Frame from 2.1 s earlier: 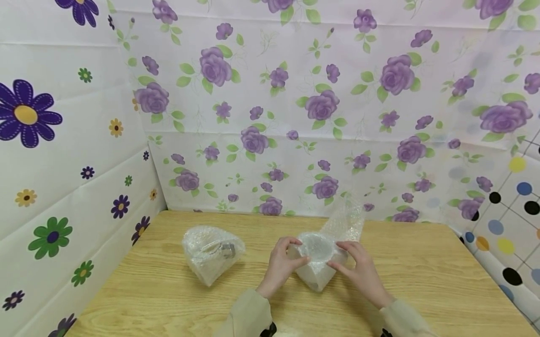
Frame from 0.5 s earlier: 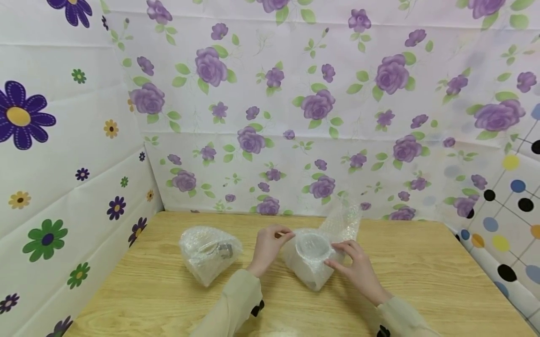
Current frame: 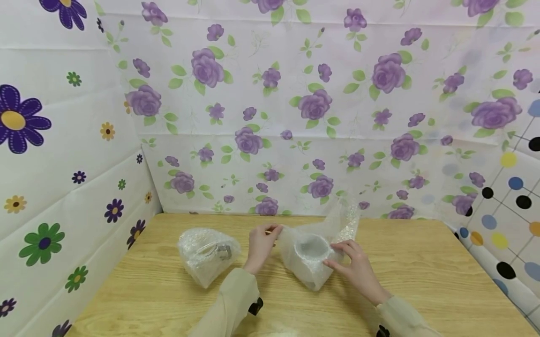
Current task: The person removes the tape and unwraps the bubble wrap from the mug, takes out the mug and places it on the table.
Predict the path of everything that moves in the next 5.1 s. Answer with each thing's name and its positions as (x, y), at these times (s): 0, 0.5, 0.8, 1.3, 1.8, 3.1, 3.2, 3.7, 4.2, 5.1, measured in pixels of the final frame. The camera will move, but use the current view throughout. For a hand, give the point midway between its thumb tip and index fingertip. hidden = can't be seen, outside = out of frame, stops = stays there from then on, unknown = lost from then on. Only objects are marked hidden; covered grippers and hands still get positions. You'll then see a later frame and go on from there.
left hand: (279, 225) (269, 223) (271, 225) (270, 222) (265, 226) (288, 232) (290, 235) (294, 242) stops
right hand: (323, 253) (323, 253) (323, 253) (323, 254) (323, 254) (323, 254) (323, 254) (323, 254) (323, 253) (318, 238)

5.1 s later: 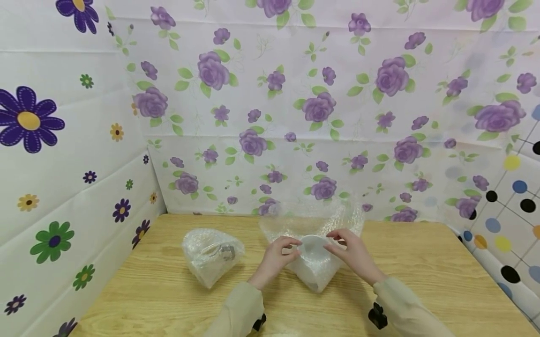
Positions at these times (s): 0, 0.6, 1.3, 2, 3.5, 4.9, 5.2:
clear bubble wrap sheet: (318, 251) (318, 251) (324, 251) (331, 255) (334, 257) (328, 259) (328, 259)
right hand: (321, 239) (320, 235) (334, 239) (356, 247) (378, 268) (323, 233) (322, 234)

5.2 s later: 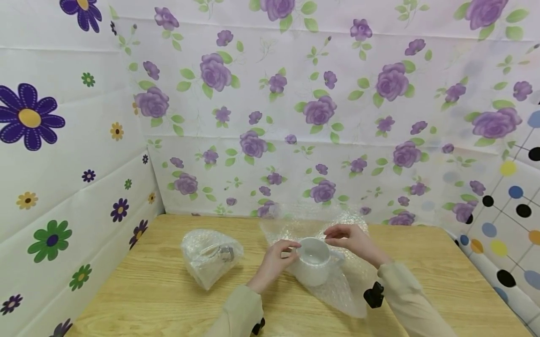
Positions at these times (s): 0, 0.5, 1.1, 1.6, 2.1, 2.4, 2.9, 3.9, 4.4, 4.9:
left hand: (295, 247) (296, 248) (296, 247) (297, 247) (298, 246) (299, 243) (301, 237) (298, 238) (292, 238) (288, 241)

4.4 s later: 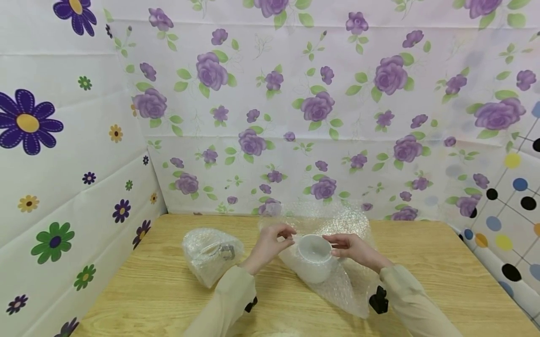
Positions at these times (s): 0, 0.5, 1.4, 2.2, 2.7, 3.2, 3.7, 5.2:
clear bubble wrap sheet: (325, 259) (324, 259) (321, 260) (318, 263) (315, 265) stops
left hand: (291, 235) (287, 239) (278, 239) (274, 252) (270, 267) (264, 281) (264, 277) (270, 279)

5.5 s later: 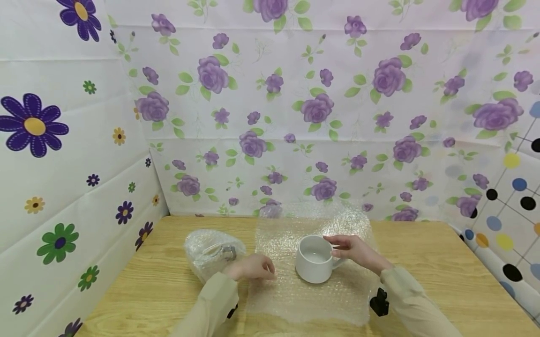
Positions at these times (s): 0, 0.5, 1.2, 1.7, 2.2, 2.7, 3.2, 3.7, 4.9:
white ceramic mug: (315, 259) (315, 260) (314, 259) (315, 259) (315, 259) (314, 259) (318, 258) (329, 253) (372, 239)
right hand: (323, 244) (323, 243) (327, 244) (333, 248) (333, 253) (334, 254) (337, 253) (348, 246) (392, 236)

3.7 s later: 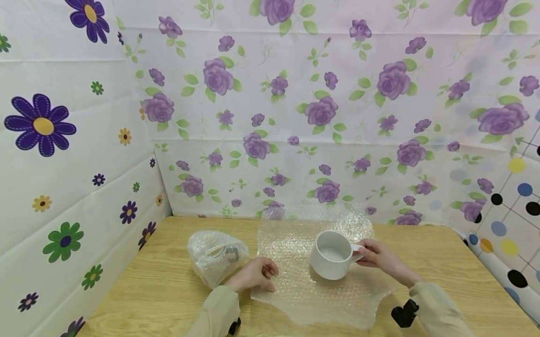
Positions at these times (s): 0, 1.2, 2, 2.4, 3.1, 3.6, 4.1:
white ceramic mug: (332, 256) (375, 243) (394, 244) (400, 246) (404, 250) (405, 254) (404, 254)
right hand: (351, 249) (395, 240) (413, 242) (419, 246) (423, 250) stops

